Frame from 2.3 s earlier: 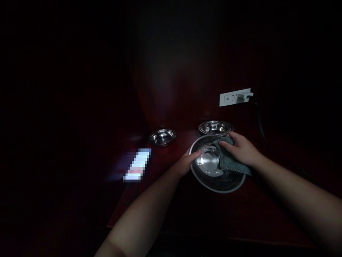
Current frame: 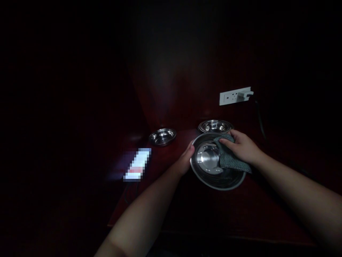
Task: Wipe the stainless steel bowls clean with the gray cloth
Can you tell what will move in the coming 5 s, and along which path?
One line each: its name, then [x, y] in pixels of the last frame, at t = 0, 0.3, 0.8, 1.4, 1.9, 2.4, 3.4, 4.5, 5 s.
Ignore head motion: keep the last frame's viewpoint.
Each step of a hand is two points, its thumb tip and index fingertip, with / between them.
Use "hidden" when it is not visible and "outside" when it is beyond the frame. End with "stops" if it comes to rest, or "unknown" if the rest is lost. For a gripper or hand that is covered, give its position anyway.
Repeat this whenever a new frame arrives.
large stainless steel bowl: [218, 161] [214, 151] [213, 151] [216, 156] [218, 157] [219, 158] [218, 160] [211, 149] [212, 153]
left hand: [195, 144]/[201, 140] [197, 150]/[198, 137] [200, 149]/[199, 140] [202, 152]/[203, 142] [203, 156]/[205, 143] [204, 159]/[207, 142] [205, 158]/[206, 142] [202, 154]/[198, 141] [200, 156]/[199, 143]

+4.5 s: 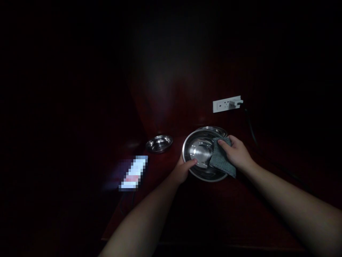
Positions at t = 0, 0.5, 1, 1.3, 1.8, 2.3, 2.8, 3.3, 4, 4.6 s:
large stainless steel bowl: [207, 156] [207, 160] [209, 164] [209, 163] [208, 158] [207, 157] [208, 162] [209, 168] [213, 176] [207, 158]
gray cloth: [221, 157] [222, 159] [223, 161] [223, 160] [221, 159] [220, 159] [222, 161] [223, 164] [225, 169] [222, 159]
left hand: [197, 160]/[194, 148] [196, 163]/[195, 150] [195, 164]/[195, 152] [196, 163]/[196, 149] [198, 162]/[192, 144] [197, 161]/[193, 145] [195, 162]/[198, 153] [193, 160]/[201, 161] [188, 153]/[204, 161] [194, 157]/[193, 148]
right hand: [217, 141]/[220, 144] [217, 142]/[218, 144] [216, 144]/[218, 145] [216, 144]/[219, 145] [216, 142]/[220, 145] [216, 142]/[218, 144] [216, 144]/[216, 144] [213, 147]/[214, 147] [211, 151]/[214, 152] [215, 143]/[220, 145]

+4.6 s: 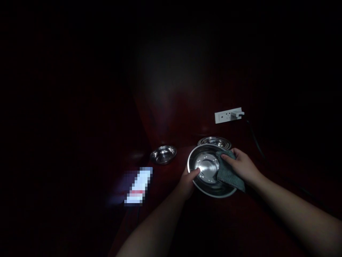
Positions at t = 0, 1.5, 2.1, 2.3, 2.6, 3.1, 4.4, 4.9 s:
gray cloth: [229, 172] [223, 168] stops

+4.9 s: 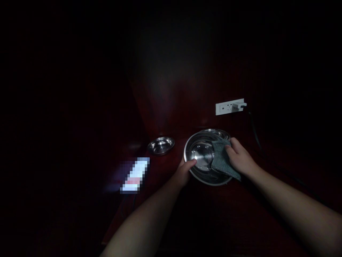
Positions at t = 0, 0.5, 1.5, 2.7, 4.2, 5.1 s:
large stainless steel bowl: [209, 158] [209, 158] [212, 164] [210, 153] [211, 156] [211, 156]
left hand: [196, 161]/[197, 150] [197, 162]/[197, 151] [198, 164]/[201, 153] [205, 166]/[197, 147] [205, 167]/[195, 145] [204, 169]/[196, 145]

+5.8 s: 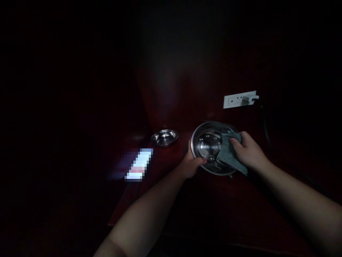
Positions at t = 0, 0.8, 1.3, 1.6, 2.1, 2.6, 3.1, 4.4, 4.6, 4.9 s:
large stainless steel bowl: [215, 148] [219, 161] [223, 176] [220, 170] [213, 157] [218, 172] [215, 153] [216, 150] stops
gray cloth: [229, 152] [233, 158] [235, 167] [233, 163] [229, 158] [231, 165] [231, 154] stops
left hand: [208, 161]/[198, 136] [201, 166]/[204, 145] [197, 168]/[206, 161] [197, 153]/[207, 157] [197, 161]/[201, 148] [195, 165]/[205, 161] [196, 149]/[198, 140] [206, 156]/[199, 138] [211, 160]/[201, 138] [210, 163]/[201, 138]
right hand: [231, 139]/[235, 141] [227, 143]/[226, 141] [222, 150]/[222, 151] [223, 146]/[221, 146] [226, 143]/[223, 139] [221, 149]/[219, 147] [229, 140]/[228, 139] [229, 139]/[232, 142] stops

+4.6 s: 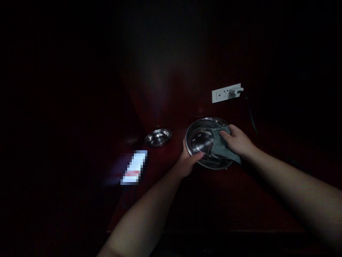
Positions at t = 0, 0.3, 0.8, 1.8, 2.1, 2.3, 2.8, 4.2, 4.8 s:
large stainless steel bowl: [209, 143] [211, 144] [214, 152] [211, 150] [212, 154] [215, 157] [216, 159] [213, 153] [210, 149]
left hand: [204, 154]/[193, 134] [204, 157]/[194, 134] [199, 160]/[198, 139] [199, 159]/[197, 139] [198, 161]/[198, 140] [198, 163]/[199, 140] [199, 161]/[199, 141] [200, 151]/[197, 136] [197, 150]/[193, 136]

